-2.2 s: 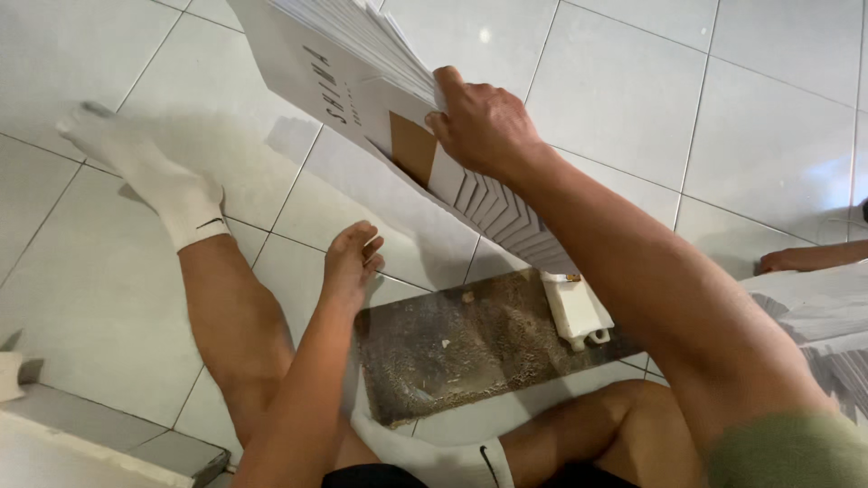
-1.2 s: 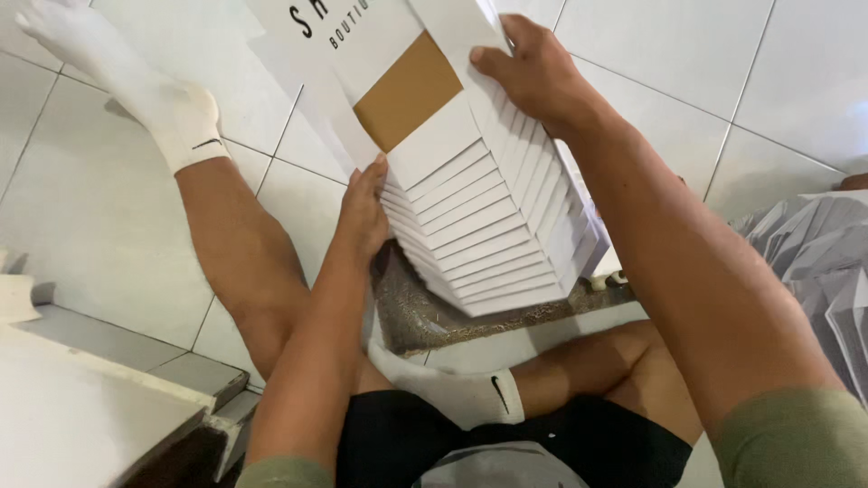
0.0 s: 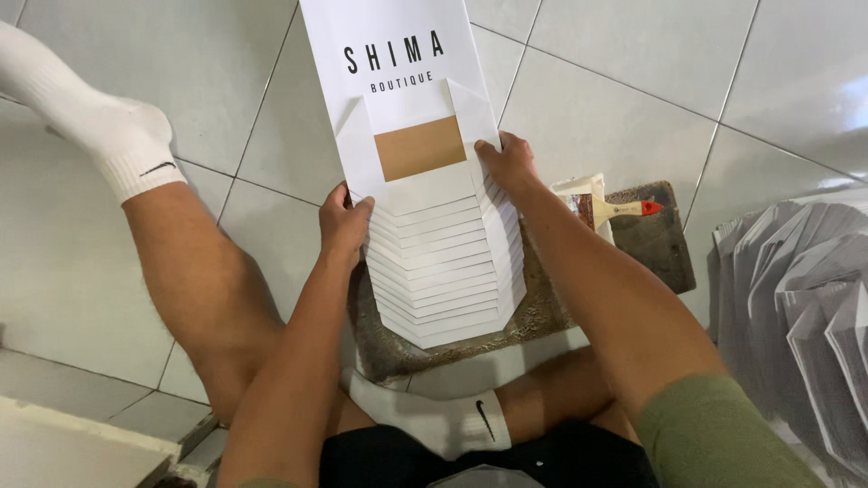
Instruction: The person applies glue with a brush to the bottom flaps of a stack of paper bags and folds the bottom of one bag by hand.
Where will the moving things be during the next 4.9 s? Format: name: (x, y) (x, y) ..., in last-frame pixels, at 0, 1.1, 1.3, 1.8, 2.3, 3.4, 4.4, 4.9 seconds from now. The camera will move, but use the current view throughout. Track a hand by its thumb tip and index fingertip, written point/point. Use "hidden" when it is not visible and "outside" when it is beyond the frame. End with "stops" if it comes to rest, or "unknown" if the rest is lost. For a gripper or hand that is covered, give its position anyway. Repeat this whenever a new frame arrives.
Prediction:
stack of white paper bags: (423, 169) (427, 182) (437, 205) stops
white SHIMA paper bag: (407, 95) (422, 123) (436, 170) stops
left hand: (376, 200)/(358, 181) (350, 191)/(350, 188) (363, 254)/(356, 252) (363, 284)/(368, 282) (359, 285)/(369, 285) (357, 288)/(373, 292) (358, 288)/(374, 294) (365, 275)/(367, 274)
right hand: (477, 139)/(490, 137) (501, 191)/(520, 171) (530, 259)/(534, 236) (532, 272)/(533, 256) (519, 264)/(523, 258) (522, 274)/(525, 267) (528, 275)/(531, 265) (536, 269)/(536, 251)

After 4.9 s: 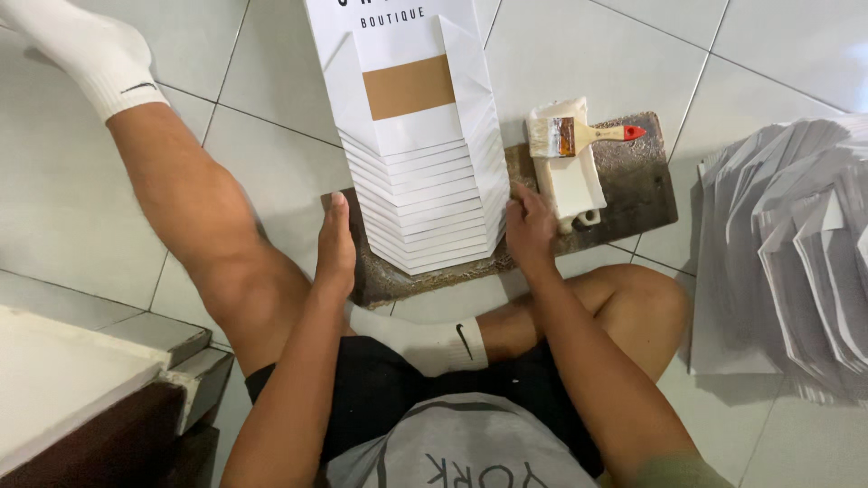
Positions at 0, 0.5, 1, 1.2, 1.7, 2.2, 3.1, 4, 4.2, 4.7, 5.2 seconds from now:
stack of white paper bags: (414, 119) (414, 119) (411, 102) (411, 104) (412, 113) stops
white SHIMA paper bag: (403, 64) (403, 64) (388, 25) (390, 22) (395, 41) (402, 37) stops
left hand: (342, 194)/(348, 204) (320, 149)/(331, 160) (314, 88)/(331, 104) (318, 79)/(337, 96) (306, 85)/(332, 107) (340, 124)/(360, 136) (347, 164)/(341, 173) (356, 148)/(357, 151) (355, 155)/(353, 157) (349, 161)/(351, 167) (333, 140)/(326, 147)
right hand: (517, 201)/(518, 186) (484, 173)/(504, 145) (479, 104)/(494, 98) (485, 110)/(490, 105) (471, 114)/(487, 109) (492, 199)/(485, 198) (473, 171)/(470, 191) (489, 191)/(485, 202) (482, 190)/(480, 199) (507, 193)/(500, 197) (480, 146)/(475, 152)

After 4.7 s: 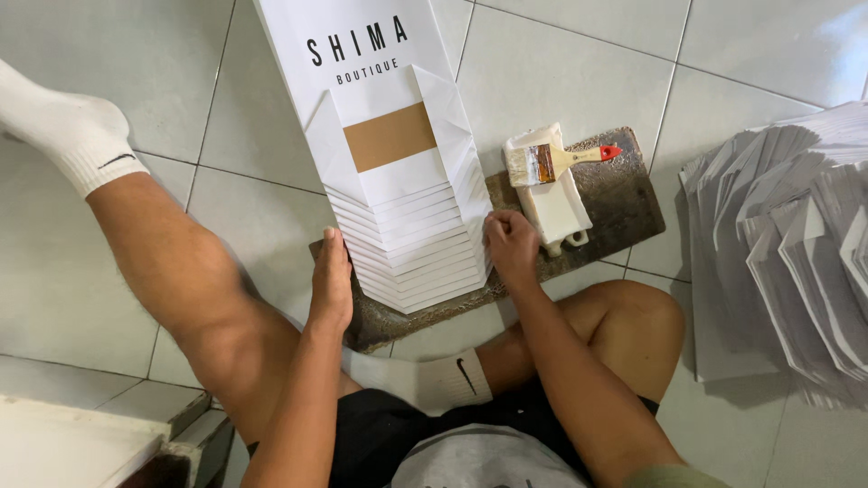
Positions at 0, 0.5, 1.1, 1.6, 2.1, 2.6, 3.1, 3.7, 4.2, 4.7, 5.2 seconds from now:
red-tipped glue brush: (563, 160) (563, 160) (563, 160) (563, 160) (563, 160) (563, 160) (563, 160) (582, 157) (583, 169) (428, 198) (405, 240)
left hand: (330, 215)/(335, 214) (314, 191)/(309, 194) (316, 177)/(316, 182) (317, 179)/(316, 183) (325, 205)/(335, 209) (314, 241)/(335, 249) (327, 243)/(338, 248) (369, 200)/(372, 181) (365, 196)/(375, 175) (366, 187)/(384, 177) (357, 171)/(385, 170)
right hand: (493, 219)/(487, 223) (461, 176)/(457, 182) (451, 171)/(462, 170) (449, 176)/(460, 177) (496, 225)/(500, 199) (498, 226)/(501, 198) (562, 207)/(566, 193) (608, 142)/(619, 141) (590, 161)/(599, 148) (436, 197)/(437, 181) (407, 238)/(403, 231)

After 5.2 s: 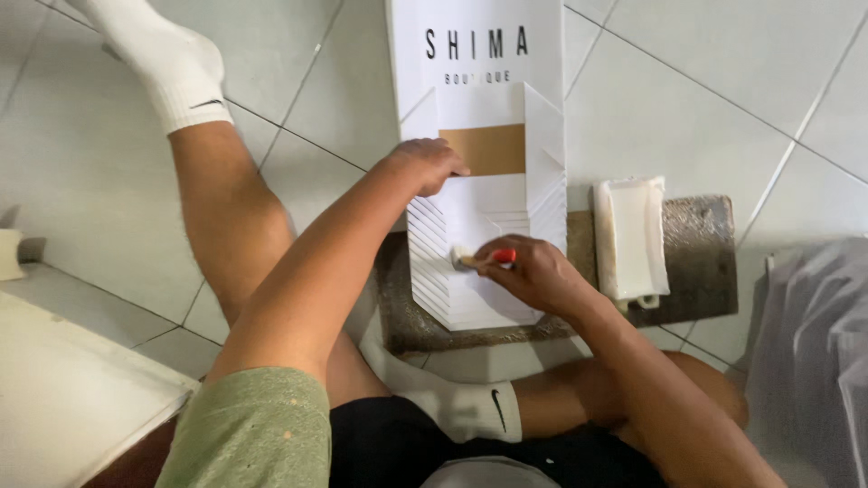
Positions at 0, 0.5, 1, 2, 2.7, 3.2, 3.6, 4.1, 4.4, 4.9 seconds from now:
red-tipped glue brush: (480, 259) (437, 202) (446, 197) (574, 188) (544, 296) (527, 249) (479, 267) (486, 227) (479, 207) (436, 193)
left hand: (435, 168)/(462, 174) (441, 168)/(462, 176) (447, 170)/(458, 176) (452, 176)/(454, 184) (444, 178)/(454, 170) (443, 176)/(459, 171) (433, 169)/(453, 155) (421, 167)/(436, 126) (423, 169)/(428, 110) (418, 169)/(420, 111)
right hand: (483, 258)/(481, 249) (439, 210)/(435, 198) (438, 222)/(436, 212) (567, 194)/(578, 218) (538, 311)/(538, 297) (515, 265)/(520, 251) (488, 267)/(489, 260) (481, 248)/(479, 233) (471, 234)/(468, 219) (424, 207)/(424, 198)

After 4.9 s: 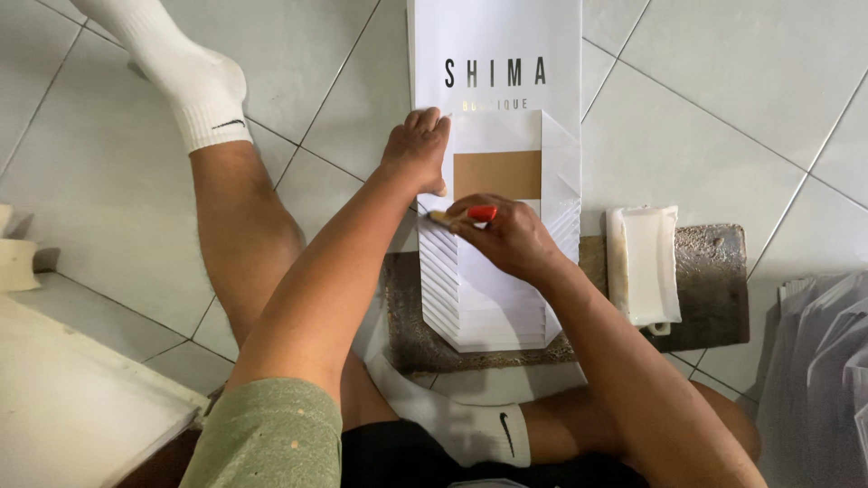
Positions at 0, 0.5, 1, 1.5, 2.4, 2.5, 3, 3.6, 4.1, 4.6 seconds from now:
red-tipped glue brush: (460, 217) (466, 278) (547, 252) (505, 275) (564, 300) (535, 330) (569, 289) (692, 252) (691, 240) (545, 166)
left hand: (438, 191)/(442, 134) (438, 192)/(449, 122) (439, 191)/(450, 120) (439, 189)/(447, 119) (440, 194)/(446, 118) (437, 192)/(443, 125) (438, 192)/(448, 124) (443, 159)/(442, 106) (432, 149)/(438, 123) (430, 151)/(444, 123)
right hand: (448, 231)/(448, 222) (463, 289)/(461, 282) (541, 261)/(541, 246) (511, 294)/(509, 284) (569, 306)/(572, 293) (534, 343)/(529, 323) (557, 302)/(562, 292) (692, 252)/(699, 246) (695, 237)/(692, 238) (539, 162)/(544, 159)

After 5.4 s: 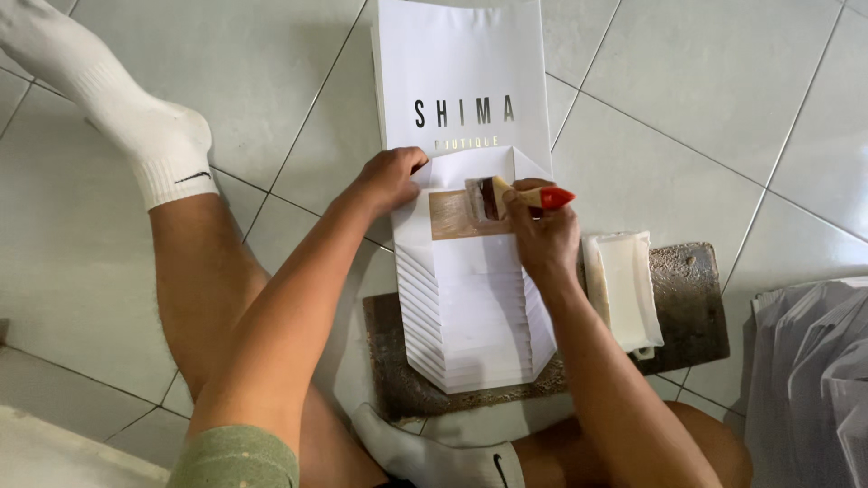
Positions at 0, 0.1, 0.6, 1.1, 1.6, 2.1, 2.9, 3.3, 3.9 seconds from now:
red-tipped glue brush: (513, 198) (504, 193) (417, 206) (576, 156) (631, 189) (675, 298) (501, 218) (531, 217) (435, 193)
white SHIMA paper bag: (468, 141) (467, 141) (469, 141) (467, 145) (470, 143) outside hidden hidden hidden
white SHIMA paper bag: hidden hidden hidden hidden hidden (499, 151) (467, 155) stops
left hand: (415, 186)/(419, 173) (434, 166)/(426, 160) (367, 92)/(422, 143) (505, 166)/(497, 137) (503, 162)/(497, 157) (546, 104)/(532, 114) (406, 192)/(410, 164) (410, 199)/(422, 184) (371, 118)/(424, 164)
right hand: (512, 201)/(516, 192) (502, 194)/(513, 182) (425, 206)/(418, 194) (566, 160)/(581, 143) (618, 201)/(631, 187) (675, 302)/(676, 294) (499, 223)/(501, 209) (518, 211)/(522, 206) (428, 215)/(424, 204)

